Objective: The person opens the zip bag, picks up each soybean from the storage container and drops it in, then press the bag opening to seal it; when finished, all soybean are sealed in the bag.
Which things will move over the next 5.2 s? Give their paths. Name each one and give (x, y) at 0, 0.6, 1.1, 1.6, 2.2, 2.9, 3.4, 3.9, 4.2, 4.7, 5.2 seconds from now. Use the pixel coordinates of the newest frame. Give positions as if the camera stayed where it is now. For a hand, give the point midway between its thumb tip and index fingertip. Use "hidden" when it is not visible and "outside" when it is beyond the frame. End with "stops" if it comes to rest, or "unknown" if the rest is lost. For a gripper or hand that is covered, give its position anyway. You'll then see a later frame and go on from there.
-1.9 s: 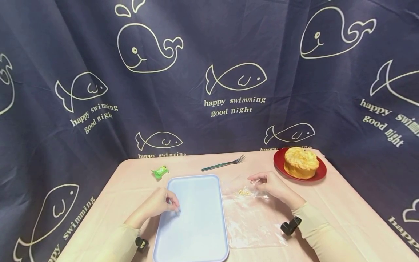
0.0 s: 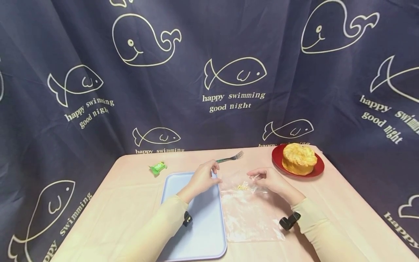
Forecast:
left hand: (225, 177) (230, 178) (228, 175) (226, 175) (227, 175) (228, 173) (259, 173) (259, 175) (256, 176) (243, 176) (231, 176)
right hand: (256, 179) (258, 175) (265, 176) (268, 176) (266, 173) (265, 175) stops

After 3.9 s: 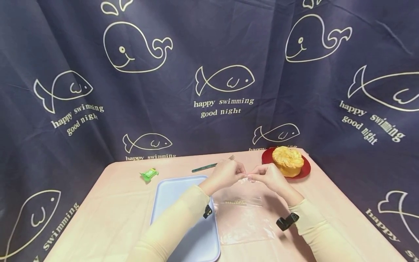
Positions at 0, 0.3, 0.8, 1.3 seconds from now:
left hand: (250, 177) (247, 178) (235, 178) (223, 179)

